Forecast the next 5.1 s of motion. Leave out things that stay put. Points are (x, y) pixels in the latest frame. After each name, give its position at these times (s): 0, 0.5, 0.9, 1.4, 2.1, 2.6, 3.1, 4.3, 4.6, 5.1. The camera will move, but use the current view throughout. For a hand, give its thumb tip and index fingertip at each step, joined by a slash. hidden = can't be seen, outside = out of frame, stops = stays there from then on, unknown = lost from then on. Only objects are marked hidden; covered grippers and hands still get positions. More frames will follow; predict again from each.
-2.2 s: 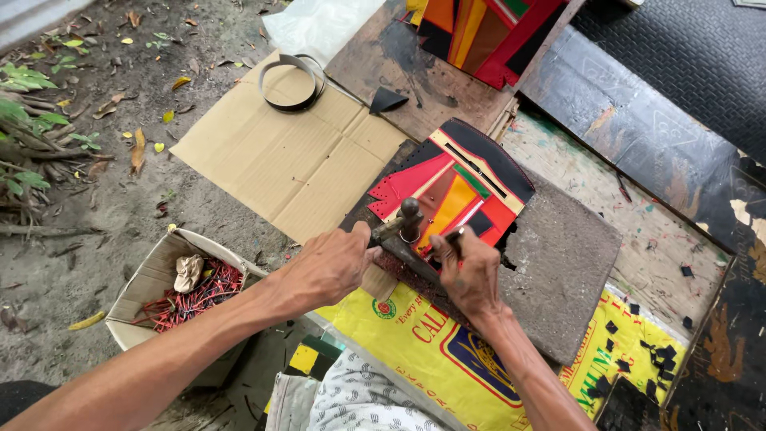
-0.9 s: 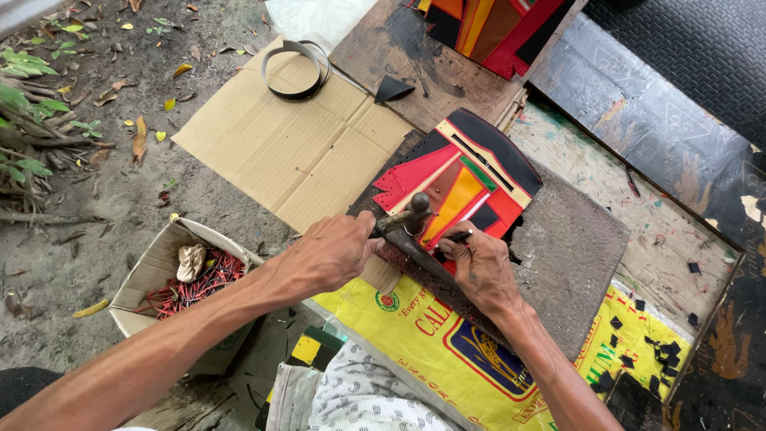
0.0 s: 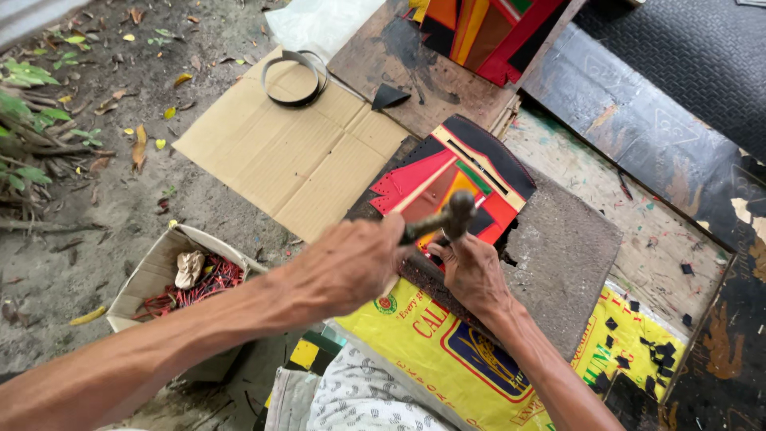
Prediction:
ball-peen hammer: (419, 229) (414, 225) (402, 239) (357, 185) (339, 179) (340, 182) (340, 179) (430, 201) (427, 210) (419, 213)
small metal hole punch: (442, 242) (440, 239) (450, 237) (461, 234) (487, 261) (486, 241) (456, 243) (444, 238) (437, 234) (435, 233)
multicolored striped panel: (455, 187) (455, 187) (455, 187) (453, 191) (441, 190) (444, 181) (444, 179) (438, 170) stops
left hand: (422, 243)/(401, 220) (414, 242)/(391, 232) (394, 262)/(370, 251) (393, 201)/(359, 190) (373, 183)/(351, 178) (378, 191)/(351, 181) (376, 190)/(350, 179) (421, 233)/(399, 222) (411, 231)/(388, 216) (410, 234)/(382, 220)
right hand: (435, 245)/(441, 241) (429, 247)/(438, 242) (435, 245)/(434, 235) (450, 235)/(456, 241) (495, 256)/(484, 259) (489, 236)/(480, 237) (447, 247)/(447, 245) (442, 240)/(438, 235) (433, 237)/(434, 232) (426, 238)/(431, 229)

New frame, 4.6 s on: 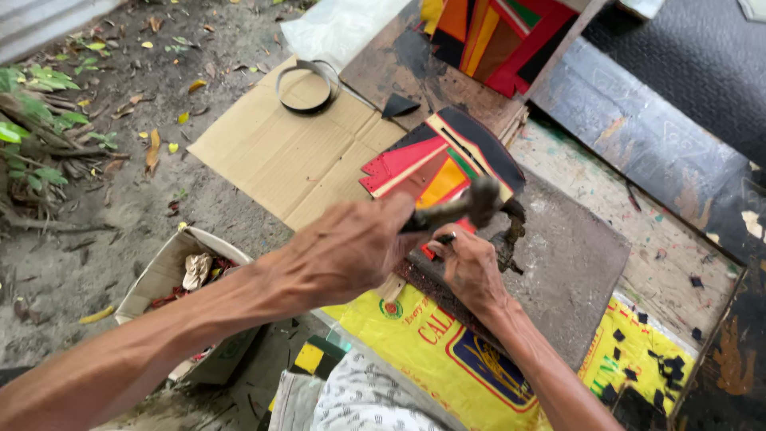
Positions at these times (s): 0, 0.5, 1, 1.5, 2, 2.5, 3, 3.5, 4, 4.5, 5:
ball-peen hammer: (433, 215) (426, 219) (419, 230) (392, 229) (387, 215) (390, 204) (419, 203) (431, 195) (436, 204) (388, 221) (390, 222)
small metal hole punch: (443, 239) (440, 238) (444, 240) (459, 235) (450, 231) (449, 233) (443, 231) (450, 234) (458, 237) (465, 240) (453, 234)
left hand: (418, 237)/(395, 221) (416, 239)/(389, 225) (420, 237)/(402, 221) (381, 247)/(361, 240) (382, 231)/(362, 230) (388, 222)/(367, 218) (412, 229)/(386, 226) (421, 230)/(400, 214) (434, 228)/(413, 210) (379, 240)/(359, 236) (381, 242)/(358, 239)
right hand: (438, 242)/(440, 237) (431, 243)/(437, 234) (436, 240)/(434, 231) (446, 234)/(456, 241) (447, 232)/(441, 231) (447, 233)/(441, 231) (441, 234)/(438, 232) (434, 234)/(433, 226) (429, 233)/(429, 223) (447, 242)/(446, 249) (451, 238)/(447, 237)

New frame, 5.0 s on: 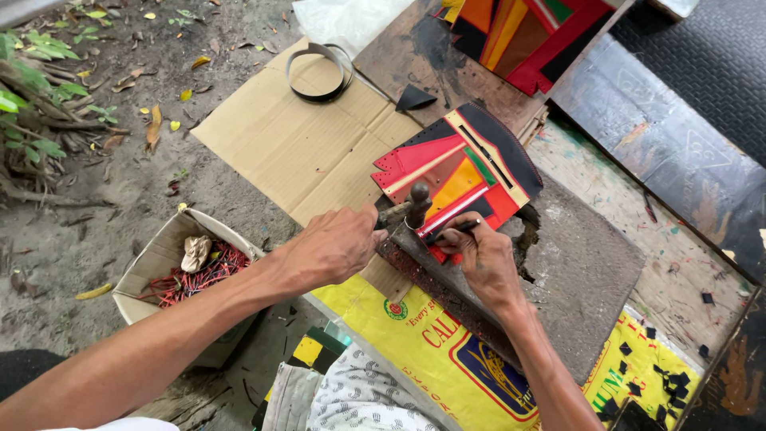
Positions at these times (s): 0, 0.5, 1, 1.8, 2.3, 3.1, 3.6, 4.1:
ball-peen hammer: (393, 214) (394, 213) (399, 212) (432, 220) (435, 200) (389, 220) (354, 220) (389, 175)
small metal hole punch: (455, 230) (456, 231) (451, 233) (445, 229) (442, 227) (470, 228) (544, 211) (612, 229)
multicolored striped panel: (458, 178) (458, 178) (458, 178) (458, 178) (458, 178) (458, 178) (458, 185) (492, 200)
left hand: (382, 235)/(359, 230) (386, 233)/(363, 229) (393, 227)/(372, 220) (429, 224)/(413, 201) (425, 222)/(410, 203) (383, 240)/(360, 233) (380, 225)/(360, 228) (420, 184)/(404, 177)
right hand: (453, 234)/(449, 233) (455, 234)/(449, 233) (457, 234)/(445, 230) (442, 230)/(441, 228) (433, 232)/(438, 228) (472, 217)/(462, 226) (541, 209)/(531, 210) (612, 227)/(600, 228)

